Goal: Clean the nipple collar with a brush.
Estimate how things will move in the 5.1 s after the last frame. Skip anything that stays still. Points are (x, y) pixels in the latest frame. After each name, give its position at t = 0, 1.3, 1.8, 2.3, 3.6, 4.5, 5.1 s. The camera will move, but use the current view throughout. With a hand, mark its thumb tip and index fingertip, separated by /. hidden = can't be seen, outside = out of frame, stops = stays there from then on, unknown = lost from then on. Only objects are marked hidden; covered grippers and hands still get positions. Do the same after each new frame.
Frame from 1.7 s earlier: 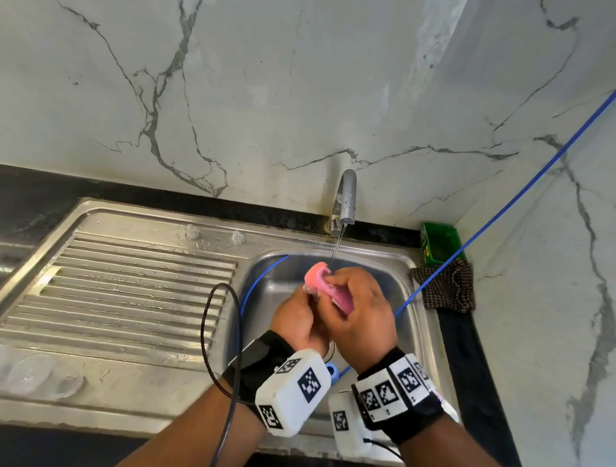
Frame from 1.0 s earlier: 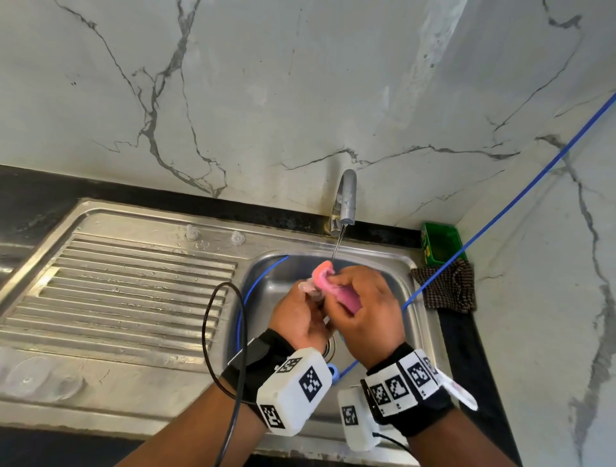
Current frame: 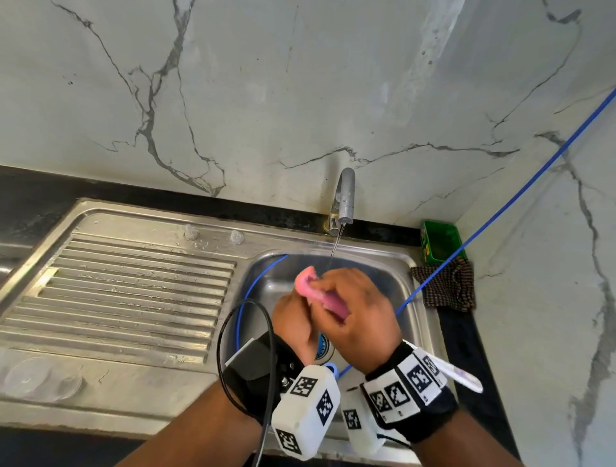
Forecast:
pink sponge brush with white handle: (321, 293) (327, 290) (336, 290) (338, 293) (357, 300) (370, 295) (349, 289)
clear silicone bottle nipple: hidden (308, 299) (313, 303) (315, 302) hidden (348, 304) hidden
left hand: (312, 283)/(327, 290) (316, 276)/(330, 281) (320, 275)/(333, 283) (317, 286)/(328, 286) (330, 277)/(343, 288) (350, 309)/(347, 303) (332, 281)/(337, 302)
right hand: (318, 297)/(321, 287) (318, 300)/(322, 289) (329, 298)/(331, 286) (330, 303)/(333, 293) (351, 310)/(357, 298) (358, 302)/(369, 294) (342, 298)/(348, 287)

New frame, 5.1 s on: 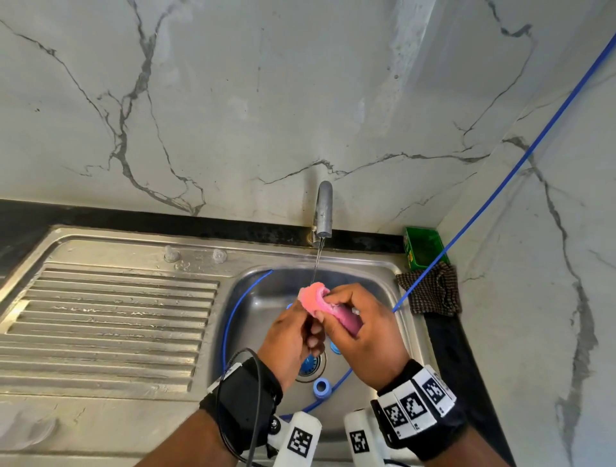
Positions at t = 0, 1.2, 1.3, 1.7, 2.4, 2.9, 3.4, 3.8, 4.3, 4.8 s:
pink sponge brush with white handle: (329, 306) (294, 313) (303, 305) (309, 303) (340, 276) (353, 284) (354, 290) (358, 291) (353, 291) (352, 290)
clear silicone bottle nipple: hidden hidden (291, 319) (303, 303) (318, 283) (309, 268) (318, 272) (323, 267) (319, 261) (325, 262)
left hand: (313, 298)/(319, 319) (289, 297)/(285, 326) (293, 308)/(281, 330) (302, 293)/(306, 317) (310, 277)/(313, 294) (313, 271)/(304, 264) (316, 261)/(325, 259) (325, 264)/(331, 261) (326, 249)/(322, 261) (332, 253)/(324, 256)
right hand: (323, 315)/(328, 304) (290, 323)/(293, 311) (298, 314)/(303, 304) (306, 310)/(309, 301) (337, 276)/(342, 276) (350, 284)/(356, 283) (359, 280)/(360, 286) (363, 280)/(362, 287) (357, 280)/(357, 285) (357, 280)/(357, 286)

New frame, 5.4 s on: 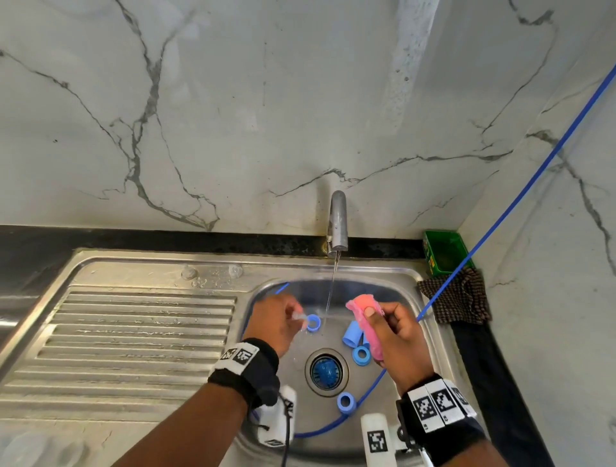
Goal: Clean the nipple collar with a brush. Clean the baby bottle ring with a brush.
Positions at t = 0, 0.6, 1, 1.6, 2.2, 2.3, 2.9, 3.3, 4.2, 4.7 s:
pink sponge brush with white handle: (367, 320) (355, 315) (359, 308) (384, 322) (415, 325) (413, 322) (407, 323) (414, 323) (326, 337) (336, 340)
clear silicone bottle nipple: (300, 318) (233, 275) (232, 280) stops
blue baby bottle ring: (313, 323) (313, 323) (313, 323) (313, 323) (312, 323) (312, 323) (317, 331) (327, 311) (330, 332) (333, 348)
left hand: (304, 319)/(301, 313) (232, 281)/(233, 273) (234, 284)/(227, 271) (295, 323)/(296, 310) (314, 333)/(314, 322) (314, 327)/(316, 318) (320, 327)/(319, 326) (331, 312)/(333, 312) (322, 349)/(330, 330) (319, 345)/(330, 340)
right hand: (369, 306)/(371, 312) (357, 304)/(358, 306) (360, 297)/(363, 299) (388, 312)/(388, 315) (416, 315)/(419, 317) (414, 313)/(418, 315) (408, 313)/(410, 314) (416, 312)/(418, 313) (320, 346)/(325, 328) (332, 349)/(334, 329)

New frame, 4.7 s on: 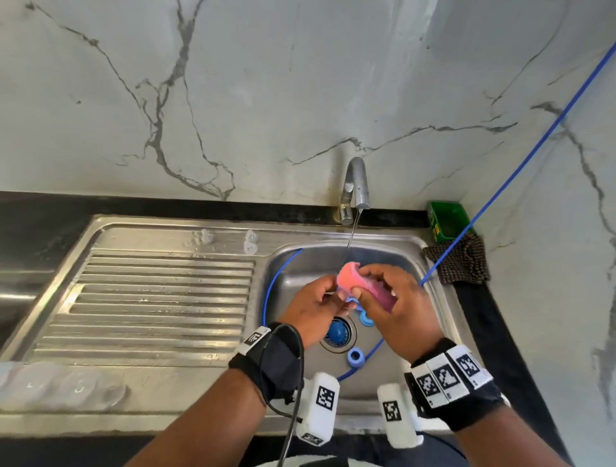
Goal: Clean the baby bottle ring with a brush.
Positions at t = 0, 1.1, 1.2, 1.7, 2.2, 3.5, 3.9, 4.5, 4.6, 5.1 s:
pink sponge brush with white handle: (363, 284) (397, 284) (398, 282) (392, 276) (385, 274) (387, 274) (389, 273) (384, 275) (373, 284) (373, 284)
blue baby bottle ring: (350, 301) (381, 294) (382, 293) (376, 287) (373, 285) (372, 284) (374, 282) (370, 283) (368, 283) (359, 285)
left hand: (344, 292)/(353, 289) (374, 299)/(378, 295) (374, 299)/(377, 298) (368, 294)/(373, 291) (368, 291)/(369, 288) (361, 286)/(368, 287) (365, 287)/(370, 285) (364, 292)/(367, 289) (362, 291)/(365, 286) (359, 291)/(363, 286)
right hand: (359, 292)/(361, 275) (394, 291)/(389, 273) (394, 287)/(390, 271) (389, 280)/(383, 264) (386, 276)/(376, 262) (387, 277)/(378, 261) (388, 276)/(381, 259) (385, 278)/(375, 260) (375, 288)/(364, 272) (377, 289)/(367, 271)

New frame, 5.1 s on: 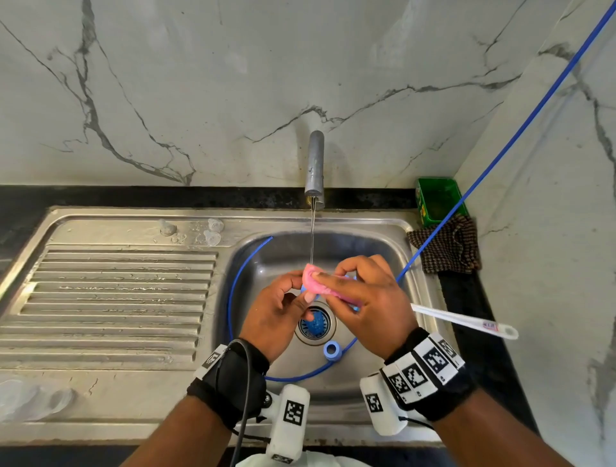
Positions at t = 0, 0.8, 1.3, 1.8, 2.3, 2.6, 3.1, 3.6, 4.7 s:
pink sponge brush with white handle: (324, 285) (323, 285) (332, 272) (329, 277) (340, 272) (342, 269) (343, 270) (331, 273) (332, 281)
blue baby bottle ring: (304, 289) (305, 283) (305, 280) (306, 286) (317, 282) (317, 280) (318, 282) (313, 283) (301, 265)
left hand: (311, 292)/(317, 285) (310, 298)/(318, 292) (305, 289)/(312, 286) (306, 289)/(314, 290) (314, 282)/(323, 289) (314, 282)/(323, 289) (309, 279)/(325, 277) (300, 269)/(320, 266) (299, 260)/(316, 266)
right hand: (330, 291)/(317, 270) (326, 296)/(309, 277) (332, 281)/(322, 255) (332, 282)/(319, 260) (341, 279)/(330, 256) (345, 276)/(332, 253) (345, 276)/(333, 253) (330, 281)/(325, 255) (334, 289)/(326, 268)

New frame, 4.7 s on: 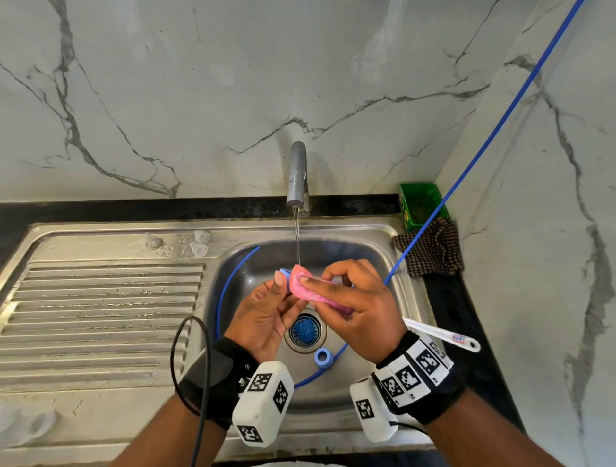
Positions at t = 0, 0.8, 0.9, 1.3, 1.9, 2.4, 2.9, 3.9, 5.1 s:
pink sponge brush with white handle: (316, 289) (321, 275) (327, 270) (315, 273) (304, 259) (315, 262) (324, 276) (325, 278) (333, 268)
blue baby bottle ring: (285, 274) (302, 285) (303, 281) (300, 289) (303, 284) (306, 280) (313, 294) (306, 291) (312, 292)
left hand: (281, 270)/(300, 274) (303, 284)/(307, 273) (299, 283)/(306, 272) (298, 287)/(305, 276) (297, 287)/(305, 276) (304, 273)/(311, 268) (318, 299)/(311, 266) (312, 294)/(315, 287) (313, 299)/(317, 294)
right hand: (318, 297)/(309, 276) (323, 278)/(316, 254) (327, 275)/(320, 249) (317, 282)/(311, 255) (322, 269)/(310, 246) (328, 272)/(321, 248) (339, 280)/(318, 260) (334, 284)/(318, 260) (341, 278)/(324, 265)

